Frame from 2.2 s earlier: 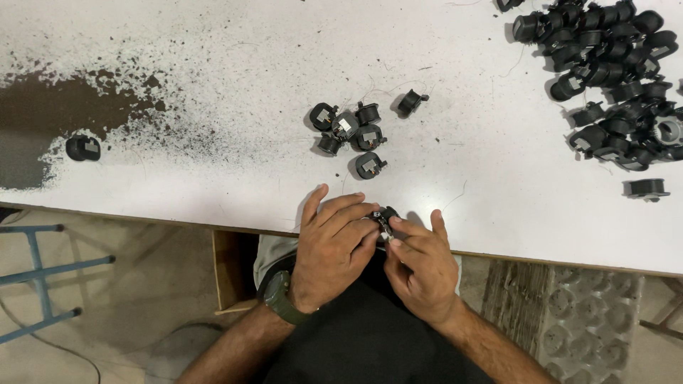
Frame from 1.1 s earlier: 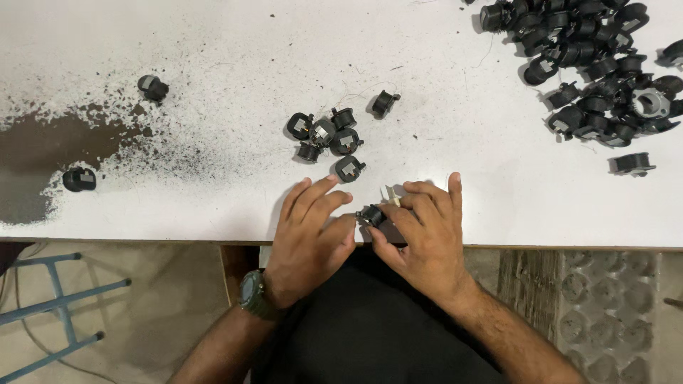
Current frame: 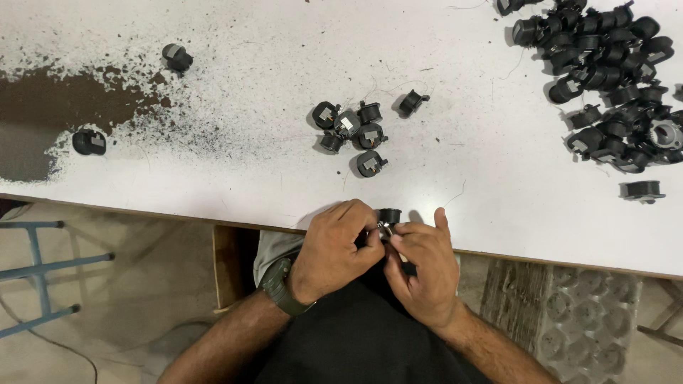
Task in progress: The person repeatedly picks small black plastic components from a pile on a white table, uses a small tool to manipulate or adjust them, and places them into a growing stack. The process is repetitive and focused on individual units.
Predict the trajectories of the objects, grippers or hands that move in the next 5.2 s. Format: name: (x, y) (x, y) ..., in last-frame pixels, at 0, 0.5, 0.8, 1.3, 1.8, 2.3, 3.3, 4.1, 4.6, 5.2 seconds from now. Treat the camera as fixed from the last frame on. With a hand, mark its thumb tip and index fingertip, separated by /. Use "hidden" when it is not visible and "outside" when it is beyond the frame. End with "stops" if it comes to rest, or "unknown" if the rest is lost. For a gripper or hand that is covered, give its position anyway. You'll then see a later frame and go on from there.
small metal-tipped hand tool: (399, 251) (453, 196) (417, 191) (415, 198) (406, 247) (406, 250) (398, 240) (411, 204) (406, 206) (401, 253)
black plastic spool component: (387, 220) (442, 174) (498, 162) stops
black plastic spool component: (369, 163) (370, 160) (387, 192) (399, 214) (395, 215) (395, 216) (392, 213) (391, 217) (387, 223) (390, 224)
left hand: (374, 233)/(367, 229) (356, 186)/(376, 152) (386, 206)/(378, 181) (380, 227)/(385, 210) (379, 231)/(379, 221) (383, 235)/(384, 227) (373, 230)/(375, 223) (366, 226)/(367, 220) (363, 224)/(363, 222) (372, 230)/(369, 226)
right hand: (390, 251)/(393, 241) (444, 210)/(446, 198) (395, 227)/(404, 198) (390, 228)/(405, 201) (398, 248)/(407, 238) (392, 243)/(400, 236) (395, 242)/(394, 238) (385, 232)/(401, 211) (382, 239)/(396, 214) (391, 247)/(395, 241)

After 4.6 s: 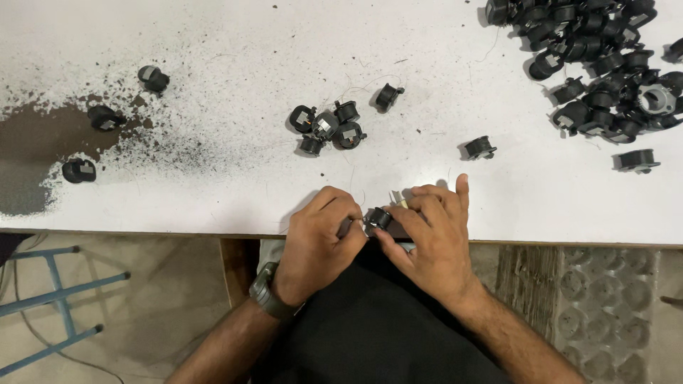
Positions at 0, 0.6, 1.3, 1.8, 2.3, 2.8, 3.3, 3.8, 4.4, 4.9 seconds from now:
small metal-tipped hand tool: (399, 199) (398, 247) (418, 202) (379, 191) (438, 189) (384, 187) (384, 189) (388, 185) (383, 192) (385, 241)
black plastic spool component: (378, 219) (380, 220) (456, 142) stops
black plastic spool component: (311, 144) (311, 144) (320, 151) (355, 215) (355, 209) (364, 215) stops
left hand: (356, 222)/(356, 220) (366, 227)/(362, 224) (330, 168)/(318, 140) (353, 233)/(359, 183) (343, 213)/(356, 192) (361, 227)/(370, 203) (354, 240)/(355, 234) (348, 250)/(344, 226) (348, 228)/(350, 216) (351, 225)/(355, 216)
right hand: (378, 235)/(389, 209) (388, 242)/(391, 236) (418, 218)/(407, 208) (367, 227)/(372, 203) (415, 241)/(420, 217) (372, 225)/(377, 199) (371, 229)/(379, 206) (364, 233)/(378, 199) (360, 227)/(377, 206) (375, 238)/(381, 227)

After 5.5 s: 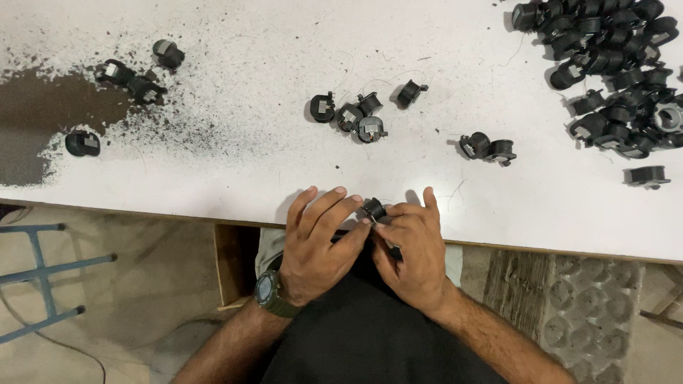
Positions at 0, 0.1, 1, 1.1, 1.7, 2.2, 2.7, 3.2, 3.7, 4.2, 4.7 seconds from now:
small metal-tipped hand tool: (385, 238) (385, 239) (376, 222) (382, 220) (387, 190) (388, 193) (389, 195) (401, 244) (456, 186) (437, 182) (396, 187)
black plastic spool component: (372, 209) (373, 210) (372, 206) (375, 205) (369, 210) (370, 210) (372, 215) (386, 215) (452, 158) (458, 147) (458, 147)
black plastic spool component: (370, 129) (370, 129) (370, 129) (370, 129) (370, 129) (370, 129) (370, 129) (370, 129) (370, 129) (376, 171) (381, 213)
left hand: (363, 227)/(364, 223) (363, 223)/(363, 219) (357, 220)/(356, 215) (358, 220)/(353, 209) (350, 221)/(346, 215) (350, 224)/(349, 219) (351, 220)/(344, 220) (371, 226)/(366, 223) (381, 161)/(344, 161) (386, 201)/(400, 175) (370, 225)/(380, 205)
right hand: (375, 237)/(380, 230) (376, 237)/(381, 232) (380, 229)/(377, 229) (384, 229)/(382, 229) (372, 225)/(381, 200) (370, 228)/(381, 204) (375, 234)/(383, 207) (391, 242)/(397, 230) (448, 192)/(455, 180) (432, 204)/(424, 192) (384, 223)/(391, 197)

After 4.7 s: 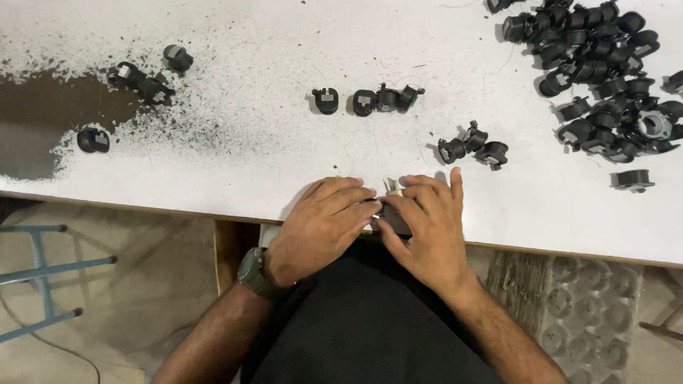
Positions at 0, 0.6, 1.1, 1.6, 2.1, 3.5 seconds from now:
small metal-tipped hand tool: (393, 189) (395, 222) (391, 236) (388, 236) (388, 233) (398, 185)
left hand: (367, 225)/(377, 205) (360, 224)/(361, 214) (363, 220)/(364, 219) (362, 220)/(361, 215) (362, 221)/(361, 217) (363, 212)/(373, 198)
right hand: (381, 224)/(388, 199) (388, 231)/(392, 221) (380, 232)/(384, 223) (381, 234)/(384, 226) (384, 232)/(386, 226) (382, 221)/(389, 197)

